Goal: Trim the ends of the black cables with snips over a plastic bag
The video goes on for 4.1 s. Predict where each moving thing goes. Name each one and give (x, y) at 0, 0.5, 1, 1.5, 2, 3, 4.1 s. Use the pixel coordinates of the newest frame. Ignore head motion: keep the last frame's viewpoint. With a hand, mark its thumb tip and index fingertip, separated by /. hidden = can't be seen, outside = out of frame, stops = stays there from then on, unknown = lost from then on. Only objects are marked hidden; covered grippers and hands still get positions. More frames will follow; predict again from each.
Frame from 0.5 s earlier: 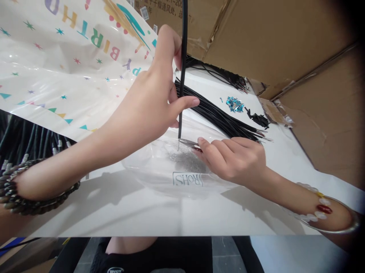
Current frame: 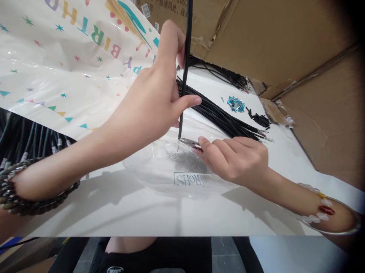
black cable: (187, 55) (189, 56) (192, 57) (192, 54) (194, 52) (201, 57) hidden
small metal snips: (193, 144) (191, 144) (186, 141) (195, 145) (196, 144) (193, 144) (211, 150)
left hand: (193, 101)/(187, 67) (194, 105)/(184, 69) (193, 107)/(188, 73) (195, 103)/(191, 67) (197, 101)/(195, 68) (191, 104)/(202, 72) (187, 77)/(189, 26)
right hand: (198, 142)/(206, 145) (197, 143)/(203, 144) (200, 139)/(198, 142) (199, 145)/(207, 145) (198, 147)/(206, 143) (199, 143)/(204, 144) (206, 155)/(219, 159)

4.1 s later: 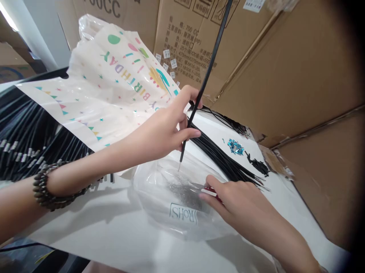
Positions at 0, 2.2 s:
black cable: (209, 72) outside
small metal snips: (208, 189) outside
left hand: (195, 134)/(200, 111) (80, 250)/(86, 207)
right hand: (202, 193)/(214, 199) outside/(319, 263)

